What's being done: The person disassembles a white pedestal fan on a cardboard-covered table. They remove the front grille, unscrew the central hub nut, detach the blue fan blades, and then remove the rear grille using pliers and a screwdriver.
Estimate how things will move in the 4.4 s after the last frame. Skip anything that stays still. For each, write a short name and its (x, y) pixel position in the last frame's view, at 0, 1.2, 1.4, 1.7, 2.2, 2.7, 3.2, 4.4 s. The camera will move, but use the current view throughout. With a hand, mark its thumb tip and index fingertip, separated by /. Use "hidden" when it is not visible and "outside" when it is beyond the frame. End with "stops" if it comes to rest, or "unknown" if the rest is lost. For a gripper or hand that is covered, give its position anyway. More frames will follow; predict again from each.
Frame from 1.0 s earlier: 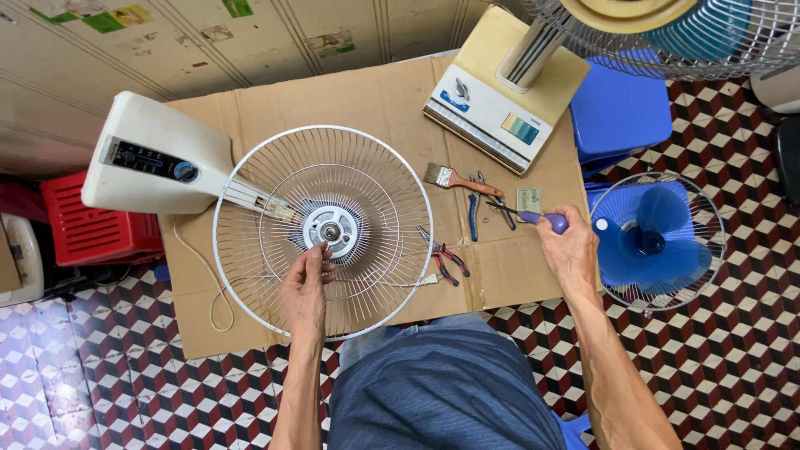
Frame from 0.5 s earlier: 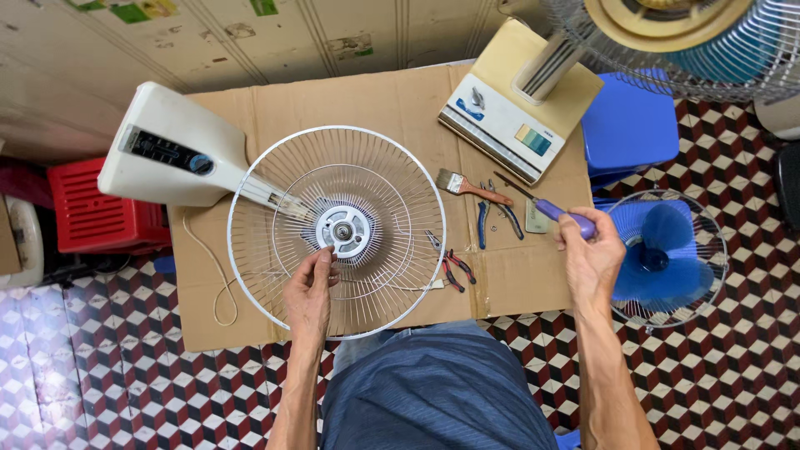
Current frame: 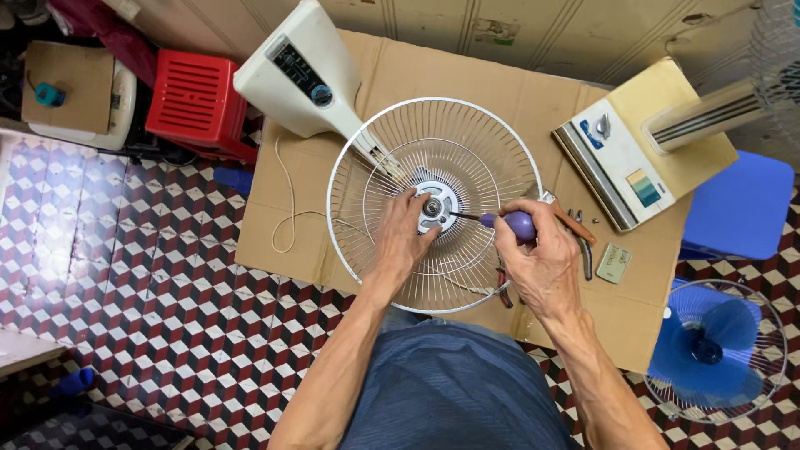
purple-handled screwdriver: (496, 221) (486, 214) (488, 212) (469, 223) (467, 214) (469, 231) (447, 225) hidden
left hand: (436, 230)/(424, 194) (438, 222)/(426, 196) (434, 220)/(429, 199) (433, 220)/(431, 197) (438, 229)/(431, 195) (446, 235)/(427, 187) (445, 236)/(429, 186) (457, 223)/(467, 204)
right hand: (501, 223)/(515, 206) (492, 209)/(504, 199) (491, 208)/(503, 199) (472, 230)/(479, 213) (446, 207)/(485, 210) (452, 222)/(481, 224) (473, 238)/(462, 224) (471, 222)/(453, 214)

